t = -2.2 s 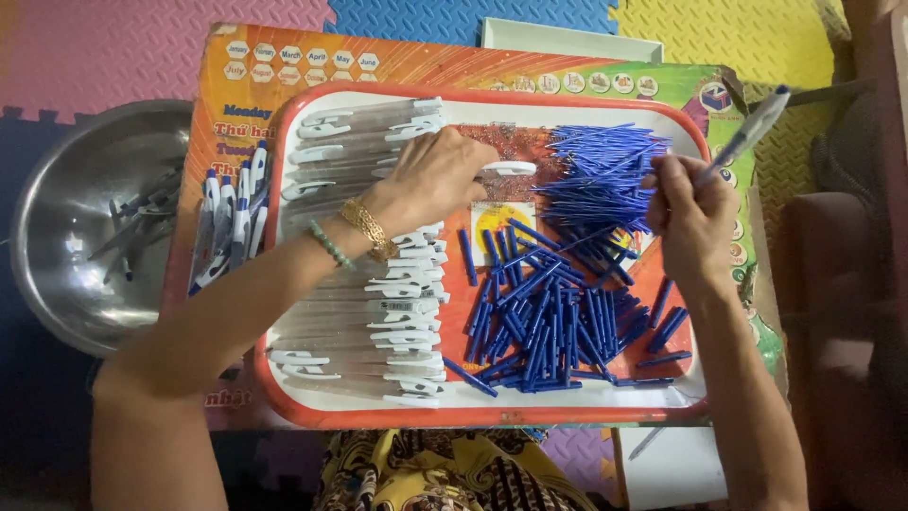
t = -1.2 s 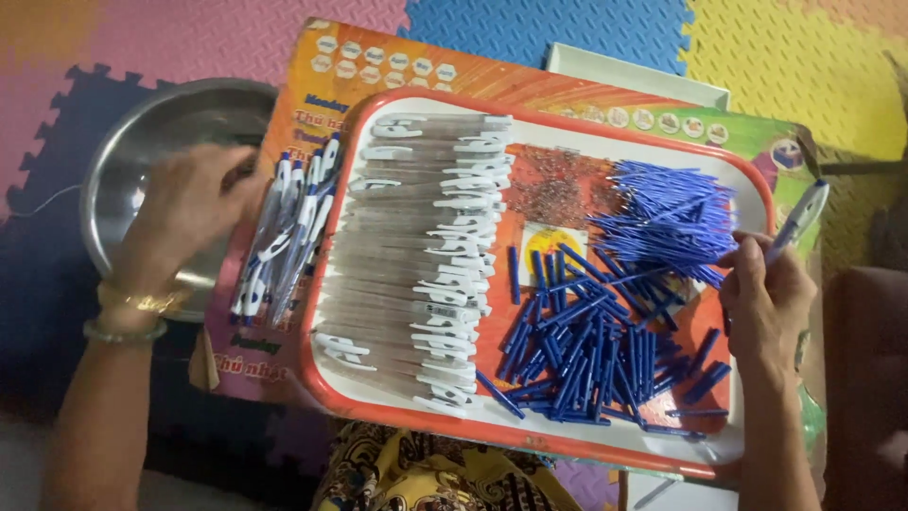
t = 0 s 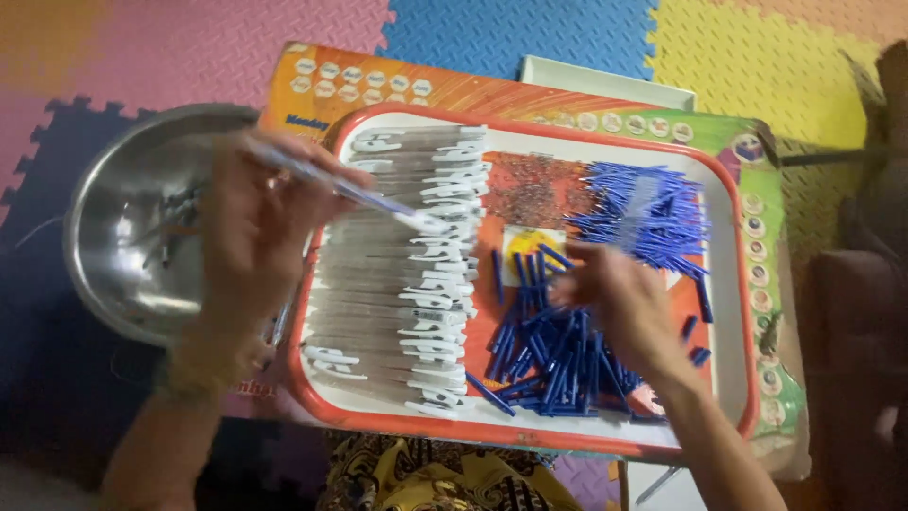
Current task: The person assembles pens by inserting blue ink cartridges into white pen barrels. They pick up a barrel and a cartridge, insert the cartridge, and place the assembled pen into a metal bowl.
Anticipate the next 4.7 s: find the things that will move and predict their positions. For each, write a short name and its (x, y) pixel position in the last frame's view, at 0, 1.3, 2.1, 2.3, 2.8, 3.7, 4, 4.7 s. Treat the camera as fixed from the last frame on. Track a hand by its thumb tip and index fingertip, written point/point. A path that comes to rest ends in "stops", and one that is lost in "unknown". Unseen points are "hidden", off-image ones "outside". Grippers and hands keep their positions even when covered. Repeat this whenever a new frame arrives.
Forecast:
clear pen with white clip and blue button: (629, 227) (644, 283) (633, 299) (636, 286) (710, 287) (617, 298) (664, 217) (731, 196)
clear pen barrel with white clip: (348, 187) (509, 285) (510, 291) (509, 293) (511, 296) (462, 356) (483, 348) (477, 172)
blue ink cartridge: hidden hidden hidden hidden hidden (556, 260) (577, 277) (643, 225)
left hand: (336, 187)/(318, 165) (517, 292)/(531, 264) (524, 291)/(533, 266) (521, 296)/(530, 271) (526, 298)/(543, 271) (477, 351)/(515, 282) (498, 350)/(533, 289) (488, 202)/(492, 207)
right hand: (604, 248)/(561, 250) (550, 276)/(565, 270) (544, 277)/(556, 283) (546, 278)/(556, 283) (601, 264)/(584, 258) (599, 312)/(594, 315) (619, 243)/(603, 251) (679, 213)/(662, 216)

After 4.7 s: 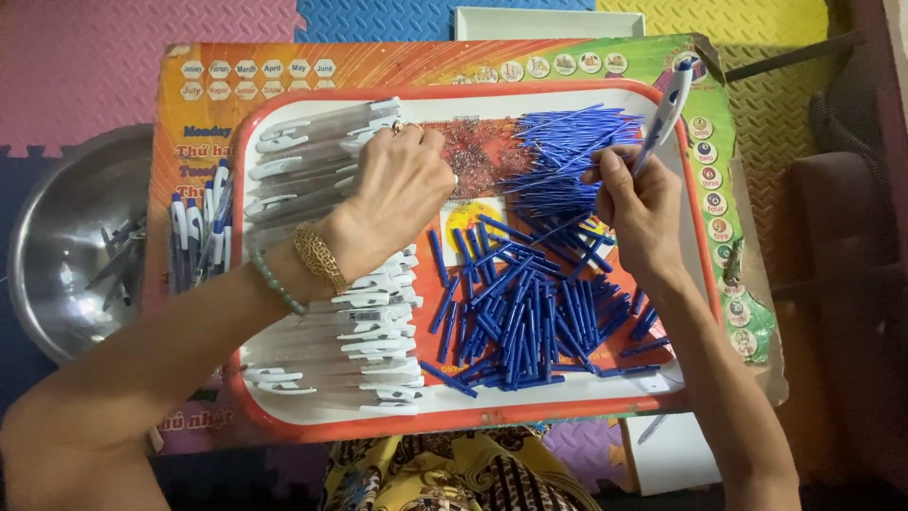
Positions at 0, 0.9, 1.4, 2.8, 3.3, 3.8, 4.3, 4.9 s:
clear pen with white clip and blue button: (657, 125) (673, 166) (658, 170) (671, 167) (669, 164) (692, 174) (501, 203) (614, 209)
clear pen barrel with white clip: (397, 149) (276, 29) (318, 121) hidden hidden hidden hidden hidden
clear pen barrel with white clip and barcode: hidden hidden hidden (178, 287) (182, 284) (145, 294) (360, 232) (449, 254)
left hand: (415, 180)/(421, 184) (296, 58)/(268, 25) (293, 123)/(280, 93) (184, 266)/(167, 236) (191, 260)/(181, 233) (137, 263)/(144, 253) (335, 229)/(312, 219) (459, 267)/(477, 225)
right hand: (608, 154)/(592, 160) (650, 178)/(669, 176) (641, 185)/(650, 190) (648, 190)/(645, 201) (659, 187)/(649, 242) (652, 192)/(652, 231) (477, 237)/(460, 216) (628, 195)/(560, 225)

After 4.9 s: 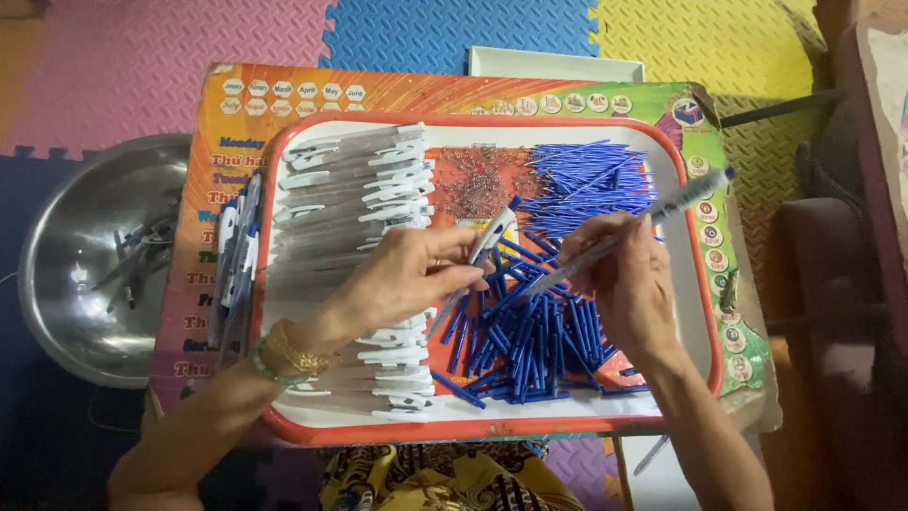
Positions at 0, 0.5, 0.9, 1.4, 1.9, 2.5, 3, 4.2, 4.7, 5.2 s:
clear pen with white clip and blue button: (629, 231) (621, 270) (613, 267) (663, 276) (643, 164) (622, 225) (691, 156) (706, 154) (664, 164) (679, 168)
clear pen barrel with white clip and barcode: (472, 267) (483, 279) (482, 276) (473, 286) (474, 348) (465, 351) (420, 215) (323, 260) (331, 292) (328, 285)
blue ink cartridge: hidden hidden hidden hidden (553, 258) (538, 282) (594, 195) hidden hidden hidden
left hand: (482, 278)/(499, 242) (497, 286)/(507, 251) (498, 284)/(507, 247) (484, 299)/(499, 259) (484, 348)/(521, 269) (477, 347)/(517, 277) (427, 216)/(435, 215) (309, 253)/(295, 232) (326, 296)/(303, 253) (216, 263)/(202, 282)
right hand: (642, 219)/(578, 244) (527, 258)/(540, 250) (517, 256)/(529, 259) (552, 258)/(538, 252) (606, 202)/(579, 228) (590, 265)/(569, 254) (638, 174)/(622, 192) (662, 177)/(644, 186) (647, 190)/(650, 172) (653, 188)/(639, 183)

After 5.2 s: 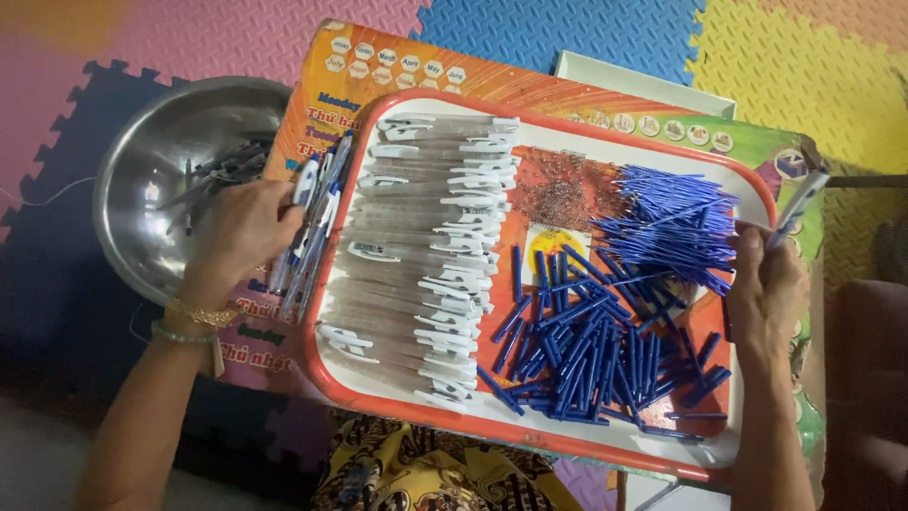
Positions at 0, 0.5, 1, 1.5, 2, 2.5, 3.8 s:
clear pen with white clip and blue button: (787, 220) (768, 289) (664, 295) (673, 292) (558, 400) (644, 256) (703, 226)
clear pen barrel with white clip: (292, 224) (411, 232) (512, 275) (527, 275) (519, 284) (523, 333) (548, 184)
left hand: (295, 211)/(280, 226) (412, 239)/(430, 221) (521, 290)/(535, 258) (537, 293)/(549, 259) (533, 292)/(544, 267) (539, 338)/(580, 285) (561, 183)/(554, 199)
right hand: (755, 235)/(735, 225) (699, 269)/(671, 280) (560, 277)/(579, 271) (563, 269)/(572, 274) (536, 315)/(535, 316) (593, 279)/(587, 283) (655, 246)/(643, 247)

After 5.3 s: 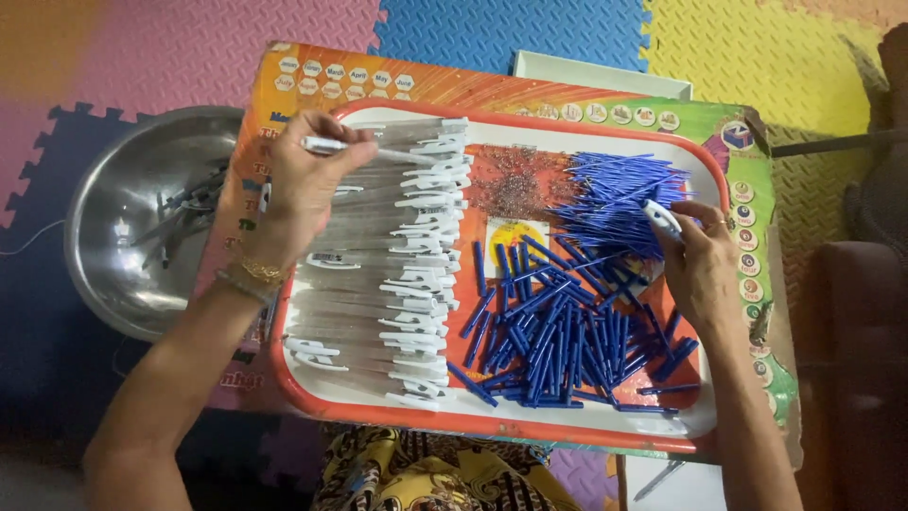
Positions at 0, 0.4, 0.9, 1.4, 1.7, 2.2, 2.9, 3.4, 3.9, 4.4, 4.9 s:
clear pen with white clip and blue button: (667, 223) (668, 225) (671, 227) (673, 228) (676, 230) (676, 230) (677, 227) (680, 226) (533, 295) (537, 277) (686, 271)
clear pen barrel with white clip: hidden hidden hidden hidden hidden hidden (258, 241) (261, 214) (383, 267) (462, 229) (495, 249)
left hand: (371, 148)/(341, 132) (363, 161)/(350, 124) (372, 136)/(375, 111) (443, 148)/(460, 119) (481, 143)/(490, 124) (455, 141)/(464, 116) (263, 237)/(250, 244) (240, 238)/(241, 242) (366, 267)/(375, 253) (464, 242)/(448, 169) (505, 259)/(516, 230)
right hand: (660, 227)/(662, 213) (661, 228)/(664, 214) (660, 228)/(667, 215) (662, 230)/(667, 217) (664, 232)/(669, 219) (663, 231)/(672, 222) (659, 228)/(666, 215) (664, 228)/(663, 215) (525, 248)/(527, 205) (507, 287)/(504, 302) (582, 257)/(570, 272)

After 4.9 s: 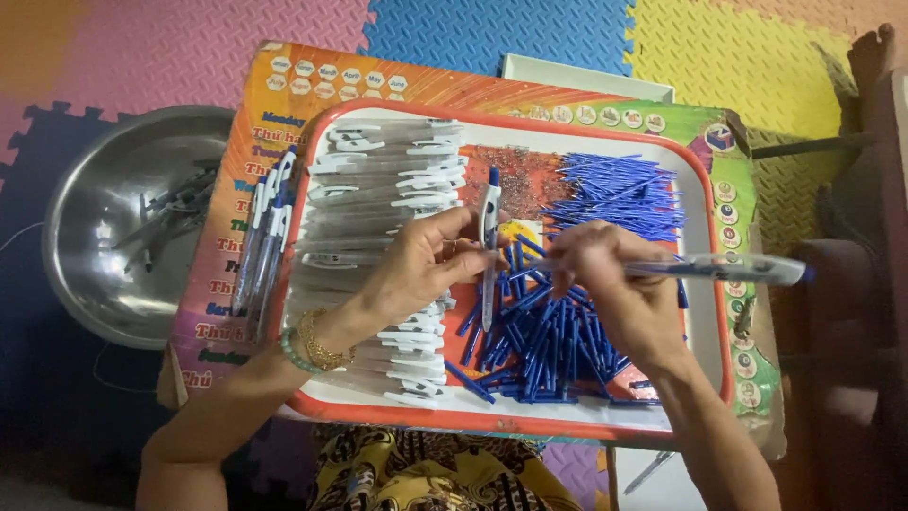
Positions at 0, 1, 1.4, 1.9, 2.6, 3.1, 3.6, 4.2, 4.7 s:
clear pen with white clip and blue button: (674, 267) (617, 294) (672, 276) (617, 187) (619, 235) (716, 158) (716, 168) (708, 173) (722, 161)
clear pen barrel with white clip: (490, 248) (492, 267) (489, 276) (500, 324) (472, 336) (442, 257) (410, 281) (366, 335) hidden
blue ink cartridge: hidden hidden hidden hidden (556, 271) (624, 209) hidden hidden hidden
left hand: (500, 258)/(510, 229) (503, 276)/(513, 246) (499, 284)/(515, 251) (513, 324)/(548, 260) (487, 328)/(533, 266) (475, 263)/(481, 253) (419, 275)/(421, 276) (381, 354)/(394, 321) (496, 221)/(491, 245)
right hand: (575, 254)/(563, 269) (516, 268)/(525, 267) (565, 247)/(548, 236) (578, 226)/(571, 250) (585, 278)/(572, 270) (668, 186)/(650, 208) (667, 194)/(653, 229) (656, 202)/(645, 236) (666, 194)/(656, 227)

